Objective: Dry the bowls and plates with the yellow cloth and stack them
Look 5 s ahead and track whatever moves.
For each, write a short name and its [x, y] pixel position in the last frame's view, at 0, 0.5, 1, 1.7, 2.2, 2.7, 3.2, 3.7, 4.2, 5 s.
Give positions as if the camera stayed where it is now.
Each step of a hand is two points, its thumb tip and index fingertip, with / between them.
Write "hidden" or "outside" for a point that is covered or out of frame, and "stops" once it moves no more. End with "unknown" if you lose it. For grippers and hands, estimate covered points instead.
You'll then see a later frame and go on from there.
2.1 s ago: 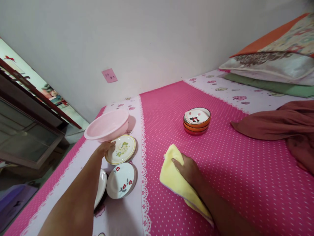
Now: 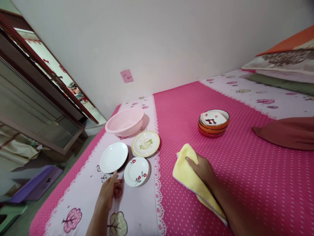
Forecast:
yellow-rimmed plate with green leaf pattern: [146, 144] [146, 144] [146, 144] [144, 142] [145, 153] [147, 156] [147, 156] [146, 154] [145, 150] [163, 149]
white plate with red flowers: [136, 171] [132, 174] [121, 183] stops
left hand: [119, 168]/[120, 176] [129, 177]/[125, 183] [118, 178]/[109, 177] [139, 144]/[139, 145] [144, 159]/[142, 159] [142, 178]/[142, 174] [144, 175]/[142, 172] [140, 169]/[138, 167] [142, 159]/[139, 157] [162, 166]/[153, 147]

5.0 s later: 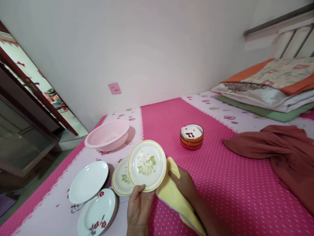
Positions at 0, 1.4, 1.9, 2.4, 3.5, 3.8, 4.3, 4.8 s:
yellow cloth: [173, 193] [181, 168] [150, 185] [176, 165] [158, 187] [169, 170] [186, 165] [179, 182]
yellow-rimmed plate with green leaf pattern: [147, 166] [154, 168] [164, 166] [174, 185] [174, 178] [174, 177] [175, 186] [183, 206]
left hand: [145, 187]/[137, 164] [152, 183]/[148, 164] [142, 177]/[146, 169] [174, 193]/[172, 172] unknown
right hand: [170, 172]/[170, 167] [190, 152]/[182, 153] [150, 189]/[145, 179] [174, 159]/[171, 154] [156, 182]/[147, 167] [170, 167]/[166, 154] [189, 155]/[187, 158] [173, 179]/[173, 173]

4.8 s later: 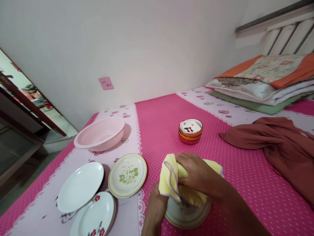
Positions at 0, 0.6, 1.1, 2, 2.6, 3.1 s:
yellow cloth: [183, 178] [185, 175] [165, 180] [176, 180] [172, 184] [175, 186]
yellow-rimmed plate with green leaf pattern: [187, 202] [163, 182] [147, 170] [155, 176] [156, 170] [154, 177]
left hand: [176, 184]/[180, 183] [152, 174]/[148, 170] [139, 174]/[133, 172] [140, 171]/[138, 166] [142, 171]/[137, 166] [138, 170]/[140, 167]
right hand: [176, 176]/[175, 169] [177, 168]/[172, 164] [162, 167]/[158, 162] [169, 166]/[165, 162] [169, 173]/[163, 168] [170, 176]/[167, 168]

